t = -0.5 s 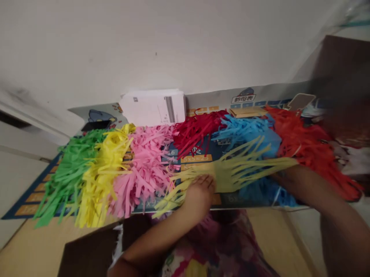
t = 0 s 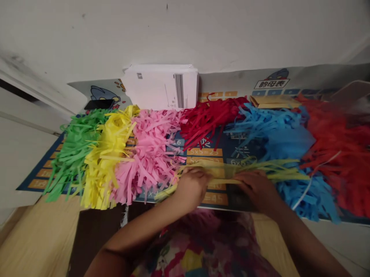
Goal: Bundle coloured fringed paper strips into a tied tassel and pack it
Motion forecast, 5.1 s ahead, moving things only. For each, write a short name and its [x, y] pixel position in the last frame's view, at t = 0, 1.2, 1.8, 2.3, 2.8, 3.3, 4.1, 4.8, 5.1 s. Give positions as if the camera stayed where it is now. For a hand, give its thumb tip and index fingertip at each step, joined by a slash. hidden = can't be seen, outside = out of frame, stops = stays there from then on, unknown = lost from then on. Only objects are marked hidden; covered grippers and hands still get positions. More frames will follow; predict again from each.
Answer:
yellow fringed paper strip: [219, 176] [221, 171] [221, 170] [219, 167] [217, 167] [218, 167] [215, 167] [216, 170] [216, 171]
left hand: [208, 184]/[214, 182] [206, 163]/[203, 165] [213, 179]/[210, 174] [210, 170]/[207, 170] [206, 163]/[201, 168] [205, 160]/[199, 167] [209, 169]/[206, 170] [204, 170]/[201, 173] [204, 170]/[199, 173]
right hand: [235, 179]/[229, 179] [234, 163]/[236, 170] [231, 176]/[228, 177] [229, 172]/[227, 174] [231, 165]/[233, 170] [231, 164]/[236, 171] [226, 166]/[224, 169] [230, 167]/[231, 171] [229, 167]/[233, 171]

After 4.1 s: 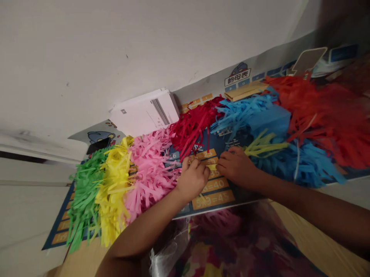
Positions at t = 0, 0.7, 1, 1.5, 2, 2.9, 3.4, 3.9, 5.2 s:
yellow fringed paper strip: [213, 168] [215, 171] [216, 172] [217, 171] [216, 172] [216, 175] [213, 181] [224, 206] [208, 202]
left hand: [208, 172]/[206, 174] [204, 175]/[203, 178] [204, 174]/[200, 178] [214, 175]/[210, 175] [209, 177]/[209, 176] [213, 179]/[215, 176] [206, 186]/[214, 182] [218, 185]/[220, 185] [210, 174]/[211, 176]
right hand: [221, 164]/[221, 168] [227, 164]/[230, 167] [227, 164]/[232, 166] [220, 168]/[223, 170] [227, 167]/[226, 170] [221, 171]/[220, 173] [215, 182]/[212, 182] [220, 184]/[223, 183] [231, 160]/[230, 161]

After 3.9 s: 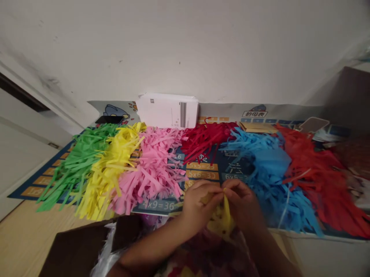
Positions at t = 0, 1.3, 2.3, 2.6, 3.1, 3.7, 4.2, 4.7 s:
yellow fringed paper strip: [222, 212] [206, 205] [217, 209] [212, 211] [215, 208] [219, 211] [220, 206] [225, 195]
left hand: [222, 192]/[223, 193] [217, 181]/[214, 184] [219, 194]/[224, 191] [220, 192]/[222, 193] [223, 195]/[224, 194] [224, 201]/[229, 200] [225, 196]/[229, 196] [225, 191]/[228, 191]
right hand: [224, 191]/[225, 193] [233, 178]/[232, 178] [225, 194]/[225, 191] [226, 194]/[223, 192] [226, 195]/[227, 196] [230, 200]/[231, 204] [231, 197]/[229, 201] [232, 190]/[231, 193]

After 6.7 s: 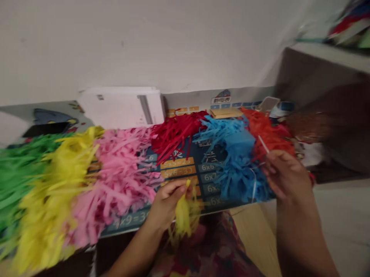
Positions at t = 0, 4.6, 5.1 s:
yellow fringed paper strip: [184, 211] hidden [191, 234]
light green fringed paper strip: hidden outside [176, 178]
left hand: [189, 186]/[187, 185] outside [164, 195]/[166, 195]

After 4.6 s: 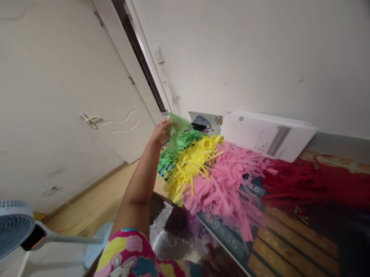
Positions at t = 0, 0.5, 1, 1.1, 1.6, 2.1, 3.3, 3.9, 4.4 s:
light green fringed paper strip: [177, 127] [307, 243] [299, 235] [304, 252] [298, 261] [308, 262] [321, 264] [318, 256] [306, 252]
left hand: [176, 121]/[173, 125] [279, 245]/[279, 246] [271, 256]/[280, 256] [271, 256]/[278, 256] [259, 249]/[279, 231] [288, 263]/[292, 266] [295, 245]/[296, 241] [297, 254]/[290, 247] [286, 235]/[278, 236]

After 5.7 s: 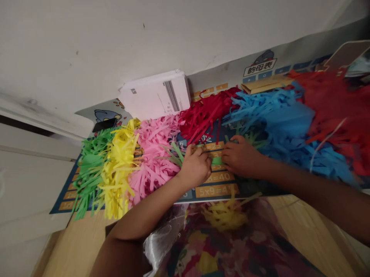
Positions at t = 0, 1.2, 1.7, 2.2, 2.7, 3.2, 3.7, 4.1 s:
left hand: [210, 166]/[209, 163] [204, 164]/[204, 164] [205, 160]/[202, 163] [205, 159]/[203, 160] [212, 165]/[212, 164] [212, 160]/[211, 161] [209, 162]/[209, 164] [209, 160]/[209, 162]
right hand: [223, 159]/[225, 161] [232, 160]/[230, 161] [231, 157]/[234, 161] [230, 157]/[234, 160] [225, 159]/[226, 163] [222, 158]/[223, 162] [230, 157]/[232, 159] [230, 156]/[232, 158]

